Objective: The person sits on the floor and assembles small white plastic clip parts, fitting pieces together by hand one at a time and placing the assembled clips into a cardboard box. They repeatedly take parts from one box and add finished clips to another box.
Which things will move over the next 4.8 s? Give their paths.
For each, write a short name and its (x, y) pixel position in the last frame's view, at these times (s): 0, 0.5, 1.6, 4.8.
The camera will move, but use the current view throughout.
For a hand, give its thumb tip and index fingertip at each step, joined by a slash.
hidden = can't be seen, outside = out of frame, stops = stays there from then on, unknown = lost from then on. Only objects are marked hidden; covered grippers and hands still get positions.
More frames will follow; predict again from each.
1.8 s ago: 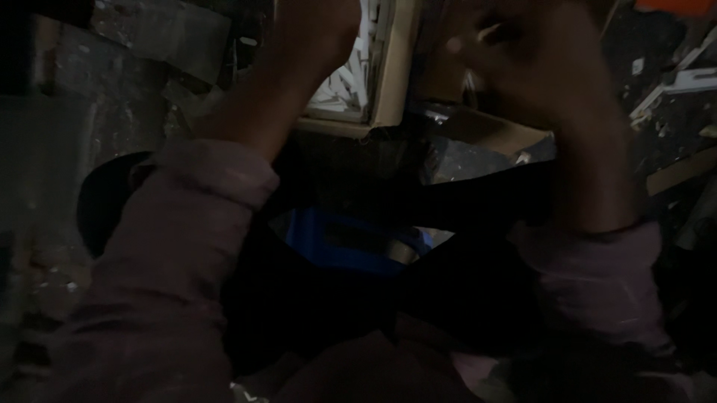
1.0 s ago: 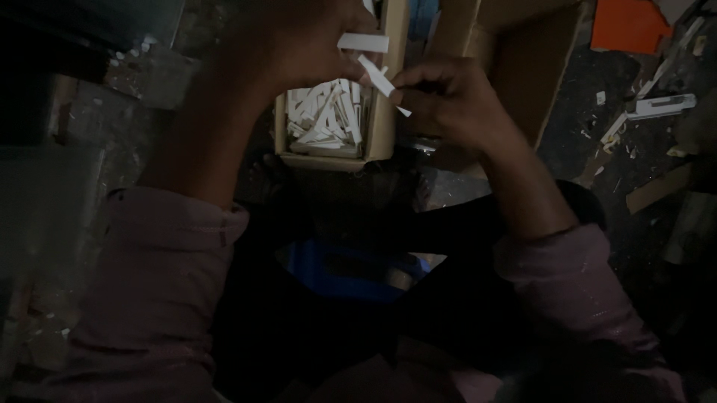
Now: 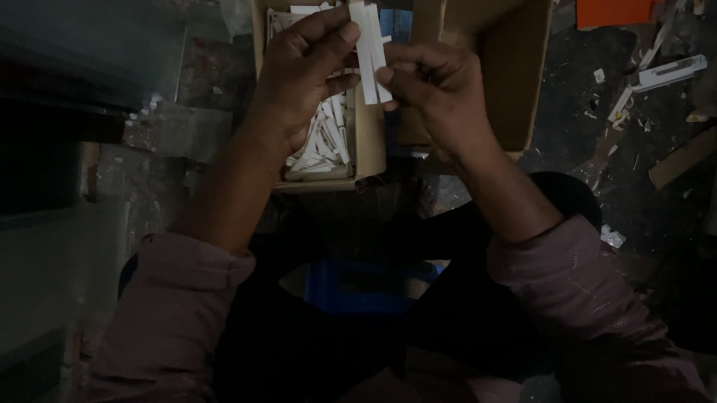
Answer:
left hand: (344, 38)/(353, 15) (355, 45)/(360, 6) (333, 15)/(344, 18) (300, 80)/(307, 88)
right hand: (387, 72)/(380, 53) (386, 76)/(384, 63) (388, 79)/(379, 63) (460, 130)/(466, 125)

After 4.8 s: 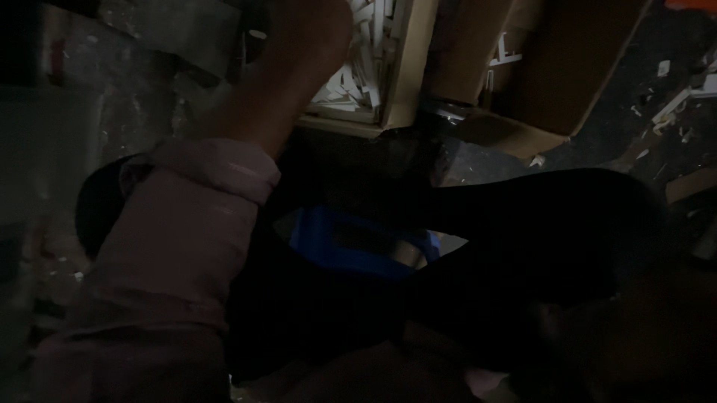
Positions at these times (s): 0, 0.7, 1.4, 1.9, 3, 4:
white plastic clip part with pegs: hidden hidden hidden hidden (516, 4) outside
left hand: outside/(343, 1) (305, 52)/(314, 47) (310, 41)/(314, 35) unknown
right hand: (534, 104)/(541, 99) (506, 71)/(523, 57) (503, 65)/(515, 45) (456, 51)/(455, 50) outside outside

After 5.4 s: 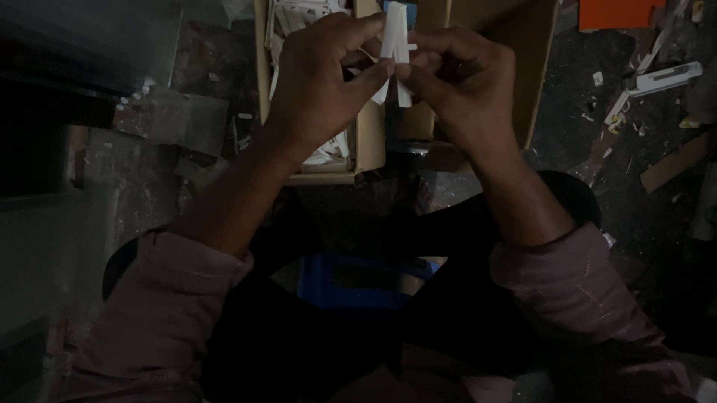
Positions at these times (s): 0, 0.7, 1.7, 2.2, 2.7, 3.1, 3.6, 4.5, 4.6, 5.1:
white plastic clip part with pegs: (402, 54) (383, 52) (390, 41) (397, 36) (466, 77) hidden hidden hidden hidden hidden
white plastic clip cover strip: (388, 52) (378, 53) (386, 43) (393, 38) (464, 79) hidden hidden hidden hidden hidden
left hand: (390, 65)/(385, 15) (352, 16)/(363, 16) (352, 21)/(364, 5) (339, 20)/(351, 4) (296, 55)/(290, 52) (289, 85)/(287, 89) (287, 85)/(285, 84) (292, 78)/(277, 56) (281, 81)/(272, 66) (281, 111)/(282, 97)
right hand: (403, 67)/(406, 44) (410, 74)/(397, 50) (404, 75)/(394, 51) (420, 61)/(410, 41) (493, 85)/(492, 58) (469, 79)/(483, 65) (445, 90)/(462, 61) (424, 102)/(437, 71) (420, 101)/(434, 68) (401, 134)/(427, 125)

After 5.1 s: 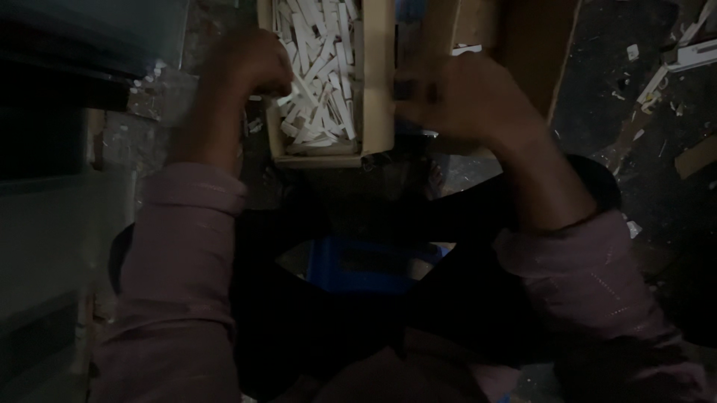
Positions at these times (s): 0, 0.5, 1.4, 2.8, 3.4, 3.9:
white plastic clip part with pegs: hidden (298, 79) (416, 12) (419, 4) (412, 8) (407, 15)
white plastic clip cover strip: hidden hidden outside (371, 15) (390, 12) (399, 19)
left hand: (282, 92)/(283, 77) (287, 82)/(291, 59) (388, 7)/outside outside outside outside
right hand: (400, 112)/(430, 103) (385, 102)/(387, 70) (427, 3)/outside (426, 9)/outside (418, 14)/outside (412, 21)/(419, 8)

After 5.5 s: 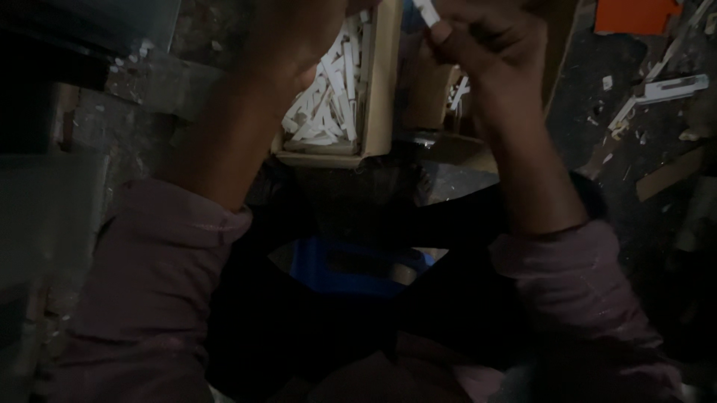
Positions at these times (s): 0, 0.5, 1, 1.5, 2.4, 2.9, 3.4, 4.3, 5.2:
white plastic clip part with pegs: (428, 11) (468, 46) (495, 70) hidden hidden hidden hidden hidden hidden
white plastic clip cover strip: (425, 12) (465, 48) (493, 72) hidden hidden hidden hidden hidden hidden
white plastic clip part with pegs: hidden hidden hidden hidden hidden hidden hidden (412, 35) (446, 21)
left hand: outside (331, 3)/(329, 14) (293, 27)/(289, 34) (288, 47)/(291, 44) (324, 41)/(322, 48) (319, 50)/(321, 43) outside/(367, 14) outside (421, 31)/outside
right hand: (445, 29)/(438, 17) (481, 29)/(499, 11) (507, 67)/(514, 58) (479, 69)/(496, 58) (454, 66)/(463, 40) (442, 70)/(451, 43) (383, 76)/(395, 73) (419, 60)/(410, 36) (454, 21)/(453, 22)

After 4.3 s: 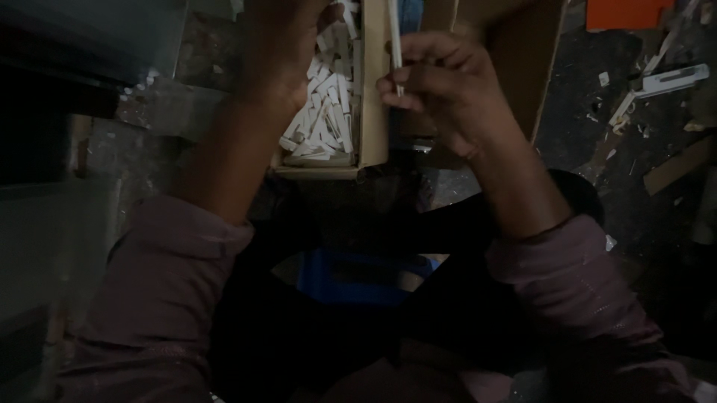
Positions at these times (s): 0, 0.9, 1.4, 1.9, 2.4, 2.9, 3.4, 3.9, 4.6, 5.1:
white plastic clip part with pegs: (395, 45) (427, 30) (430, 27) (428, 30) (432, 29) (410, 15) (430, 17) (430, 27) (412, 59) (399, 27)
white plastic clip cover strip: hidden (402, 23) (403, 21) (413, 22) (427, 28) (406, 12) (426, 13) (426, 23) (408, 55) (394, 28)
left hand: outside (405, 41)/(393, 9) (406, 37)/(393, 4) (418, 50)/(407, 16) (424, 65)/(424, 7) (396, 38)/outside (398, 42)/(413, 5) (411, 62)/(409, 35) (411, 66)/(403, 59) (392, 13)/outside
right hand: (404, 68)/(394, 46) (435, 29)/(435, 29) (437, 27)/(437, 29) (435, 31)/(435, 34) (444, 27)/(448, 37) (482, 9)/outside (480, 6)/outside (479, 6)/(467, 6) (445, 30)/(438, 30) (410, 46)/(416, 19)

